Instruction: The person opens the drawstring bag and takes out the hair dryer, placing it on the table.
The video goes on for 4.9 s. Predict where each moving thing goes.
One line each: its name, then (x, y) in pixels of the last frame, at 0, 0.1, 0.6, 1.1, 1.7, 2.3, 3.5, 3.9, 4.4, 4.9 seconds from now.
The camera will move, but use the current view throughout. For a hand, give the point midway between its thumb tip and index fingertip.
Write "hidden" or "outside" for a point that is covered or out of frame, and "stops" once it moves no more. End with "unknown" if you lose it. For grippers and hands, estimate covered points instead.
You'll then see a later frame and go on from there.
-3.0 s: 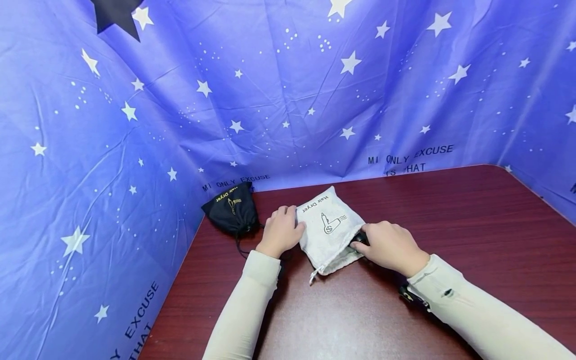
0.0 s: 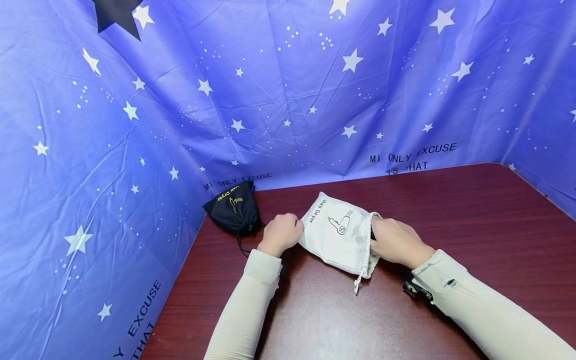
dark teal hair dryer: (373, 233) hidden hidden hidden hidden hidden (385, 225) stops
left hand: (305, 226) (306, 226) (305, 223) (305, 222) (307, 223) (307, 222) (301, 220) (299, 219) (297, 218) (295, 216)
right hand: (378, 234) (380, 235) (383, 229) (382, 229) (387, 229) stops

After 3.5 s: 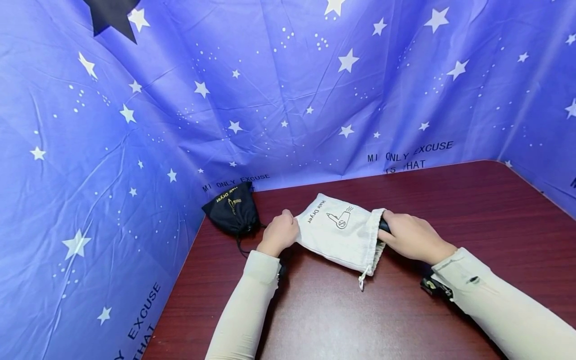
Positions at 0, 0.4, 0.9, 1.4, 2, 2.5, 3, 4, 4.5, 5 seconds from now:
right hand: (388, 228) (389, 227) (388, 228) (388, 227) (390, 227) (392, 227) (393, 226) (398, 225) stops

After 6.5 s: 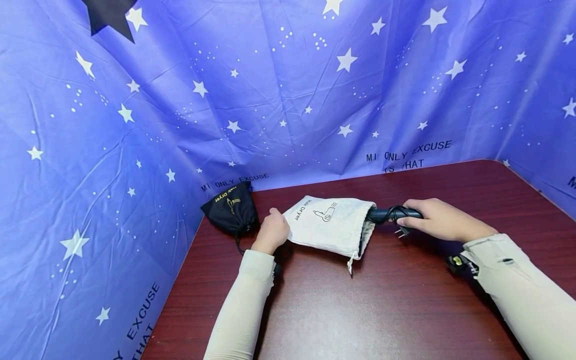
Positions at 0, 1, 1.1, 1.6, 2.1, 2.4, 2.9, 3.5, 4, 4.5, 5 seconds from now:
right hand: (408, 220) (412, 220) (412, 220) (414, 219) (416, 219) (418, 218) (420, 219) (422, 219) (425, 219) stops

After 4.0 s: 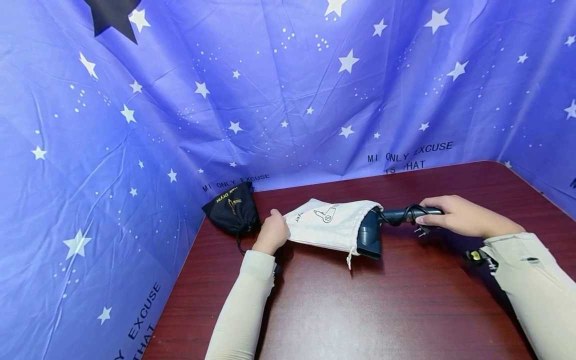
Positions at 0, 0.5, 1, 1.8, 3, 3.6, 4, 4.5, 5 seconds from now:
dark teal hair dryer: (381, 218) (382, 219) (384, 222) (385, 224) (393, 216) (401, 204) (411, 200) (421, 195) (436, 188)
right hand: (427, 220) (429, 221) (430, 223) (429, 224) (442, 219) (453, 210) (459, 207) (467, 202) (484, 200)

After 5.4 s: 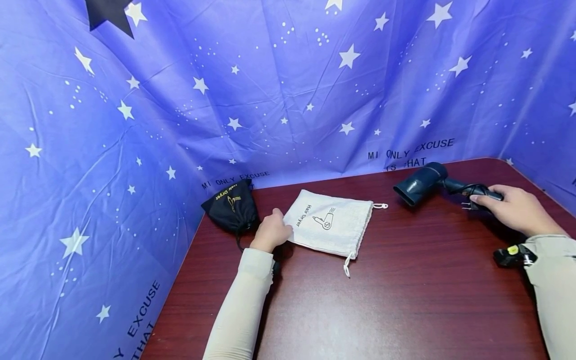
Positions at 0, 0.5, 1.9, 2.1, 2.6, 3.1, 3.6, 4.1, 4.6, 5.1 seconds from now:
dark teal hair dryer: (443, 184) (457, 180) (490, 176) (493, 176) (489, 174) (489, 174) (488, 174) stops
left hand: (290, 221) (290, 222) (295, 229) (295, 229) (295, 228) (295, 229) (294, 228) (295, 229) (300, 229) (312, 233)
right hand: (490, 197) (503, 195) (533, 195) (538, 195) (537, 197) (535, 197) (539, 192) (465, 179) (364, 218) (343, 232)

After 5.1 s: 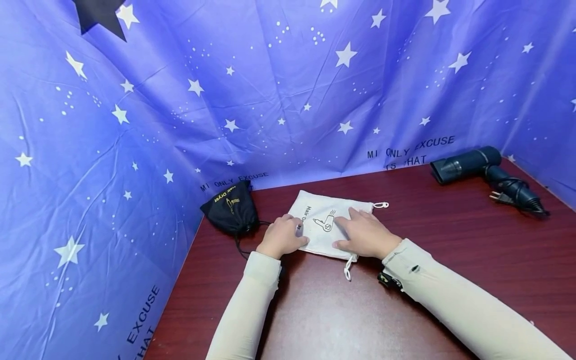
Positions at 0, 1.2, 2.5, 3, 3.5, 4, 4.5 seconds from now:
white drawstring bag: (329, 225) (328, 226) (339, 228) (351, 228) (363, 227) (376, 228) (385, 228)
left hand: (312, 234) (309, 236) (322, 235) (333, 234) (344, 233) (356, 233) (365, 232)
right hand: (343, 233) (343, 236) (355, 238) (366, 239) (379, 239) (393, 241) (402, 242)

